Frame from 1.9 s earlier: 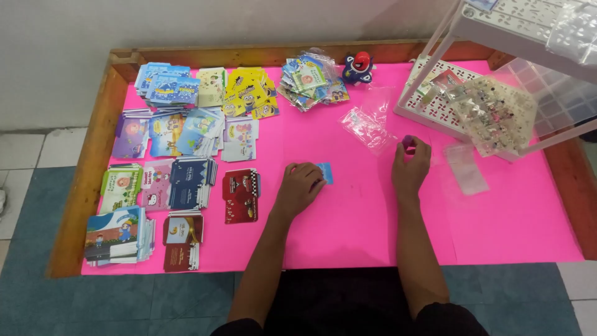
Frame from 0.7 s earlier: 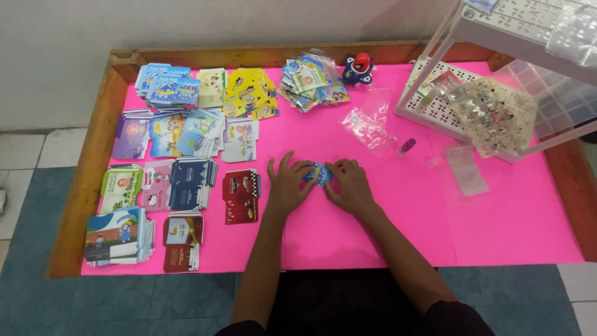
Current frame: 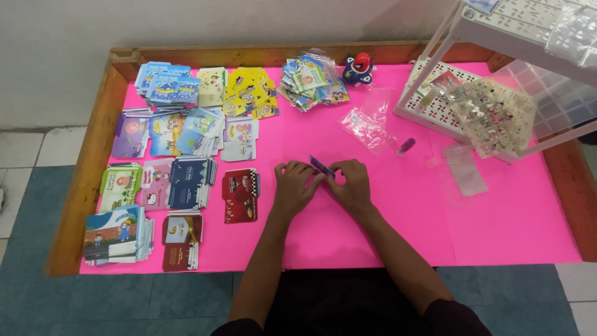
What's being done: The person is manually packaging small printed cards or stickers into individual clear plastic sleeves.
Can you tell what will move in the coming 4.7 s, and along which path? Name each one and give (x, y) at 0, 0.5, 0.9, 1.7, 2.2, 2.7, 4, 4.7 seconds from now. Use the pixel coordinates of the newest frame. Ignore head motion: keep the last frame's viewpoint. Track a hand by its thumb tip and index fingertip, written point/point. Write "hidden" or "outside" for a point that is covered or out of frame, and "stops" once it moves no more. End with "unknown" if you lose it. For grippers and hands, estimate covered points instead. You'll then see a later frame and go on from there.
blue printed card envelope: (322, 168) (317, 169) (322, 172) (322, 171) (321, 171) (319, 171) (319, 171) (318, 187)
clear plastic sleeve: hidden hidden hidden (462, 171) (464, 176) (409, 160) (320, 174) (315, 182)
right hand: (330, 173)/(330, 170) (329, 169)/(332, 156) (340, 170)/(339, 166) (488, 186)/(487, 184) (491, 184)/(493, 173) (418, 165)/(427, 149) (325, 171)/(324, 169) (322, 184)/(324, 185)

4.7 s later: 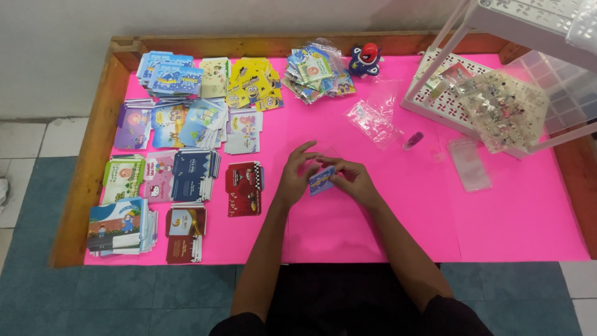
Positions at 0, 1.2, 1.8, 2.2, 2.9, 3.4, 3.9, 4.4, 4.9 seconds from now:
blue printed card envelope: (322, 180) (342, 152) (343, 144) (340, 149) (337, 161) (329, 171) (326, 174) (330, 165) (329, 164)
clear plastic sleeve: (319, 175) (324, 161) (329, 169) (332, 170) (330, 171) (328, 171) (327, 168) (329, 159) (328, 158)
left hand: (320, 163)/(321, 154) (317, 159)/(319, 158) (326, 165)/(328, 163) (326, 165)/(330, 163) (327, 169)/(330, 169) (325, 166)/(329, 168) (323, 167)/(326, 160) (318, 162)/(319, 155) (317, 161)/(317, 158)
right hand: (326, 177)/(328, 178) (349, 155)/(349, 161) (352, 150)/(351, 151) (347, 153)/(348, 153) (346, 152)/(347, 142) (333, 165)/(336, 153) (330, 167)/(335, 158) (340, 161)/(356, 134) (337, 161)/(338, 157)

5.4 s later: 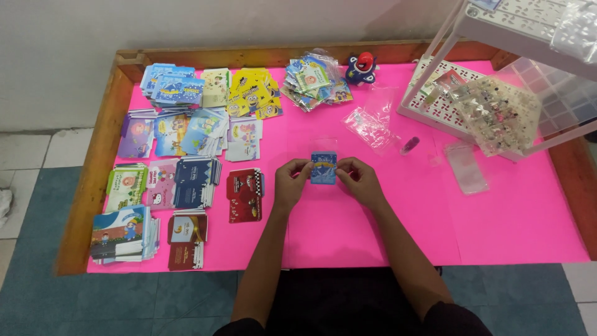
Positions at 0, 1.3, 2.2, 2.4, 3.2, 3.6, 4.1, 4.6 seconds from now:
blue printed card envelope: (324, 168) (306, 67) stops
clear plastic sleeve: (324, 161) (308, 64) stops
left hand: (313, 165)/(313, 162) (318, 168)/(319, 168) (314, 167)/(318, 163) (315, 166)/(317, 161) (252, 114)/(245, 103) (250, 109)/(245, 102) (250, 110)/(246, 103) (246, 107)/(245, 107)
right hand: (337, 171)/(336, 165) (308, 87)/(309, 70) (336, 165)/(334, 155) (333, 167)/(329, 157) (328, 176)/(324, 170) stops

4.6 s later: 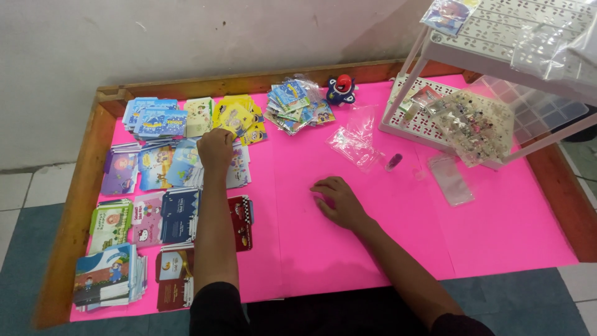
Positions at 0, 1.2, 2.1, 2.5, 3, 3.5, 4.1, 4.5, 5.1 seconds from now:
yellow cartoon card envelope: (233, 119) (309, 197) (309, 174) (314, 177) (313, 177) (313, 180) (315, 181) (313, 180) (323, 187)
left hand: (231, 135)/(230, 135) (312, 181)/(311, 184) (312, 196)/(313, 193) (313, 198)/(314, 196) (311, 196)/(311, 192) (305, 198)/(309, 194) (299, 201)/(309, 193) (309, 204)/(320, 196) (304, 203)/(309, 201)
right hand: (316, 200)/(311, 191) (331, 187)/(337, 161) (326, 193)/(324, 185) (322, 197)/(324, 197) (319, 198)/(324, 194) (325, 197)/(323, 190) (338, 198)/(326, 188) (337, 197)/(323, 185) (323, 203)/(322, 201)

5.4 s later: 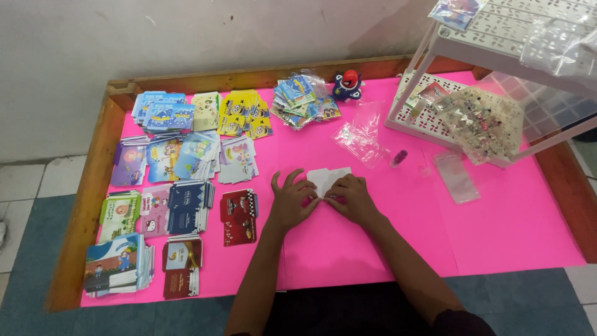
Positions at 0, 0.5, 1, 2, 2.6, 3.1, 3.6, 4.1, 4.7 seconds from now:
left hand: (317, 199)/(315, 199) (319, 199)/(316, 198) (318, 199)/(315, 196) (312, 199)/(306, 182) (312, 193)/(309, 185) (316, 199)/(313, 189) (316, 199)/(311, 189) (316, 199)/(312, 187) (315, 197)/(314, 193)
right hand: (325, 199)/(327, 196) (325, 199)/(327, 196) (326, 198)/(327, 190) (332, 198)/(327, 184) (323, 198)/(327, 183) (329, 197)/(328, 183) (341, 185)/(345, 175) (344, 183)/(349, 158) (324, 196)/(323, 187)

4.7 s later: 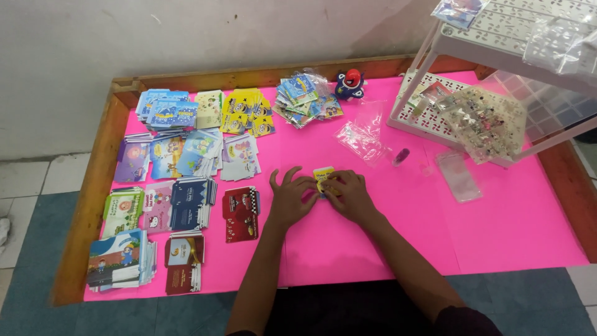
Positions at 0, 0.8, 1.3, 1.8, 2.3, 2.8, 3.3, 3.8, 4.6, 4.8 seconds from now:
yellow cartoon card envelope: (326, 181) (327, 182) (325, 182) (326, 182) (327, 182) (326, 181) (325, 181) (323, 185) (325, 198) (323, 200)
left hand: (317, 194)/(316, 190) (319, 192)/(320, 182) (322, 193)/(317, 184) (322, 194)/(318, 183) (320, 194)/(318, 180) (319, 195)/(317, 180) (317, 189)/(316, 183) (320, 194)/(321, 189) (325, 200)/(320, 177) (318, 193)/(318, 187)
right hand: (325, 193)/(325, 184) (326, 191)/(325, 183) (338, 193)/(333, 183) (339, 194)/(337, 178) (342, 196)/(336, 173) (346, 195)/(336, 167) (327, 197)/(328, 182) (327, 199)/(326, 184) (332, 188)/(329, 187) (331, 189)/(326, 185)

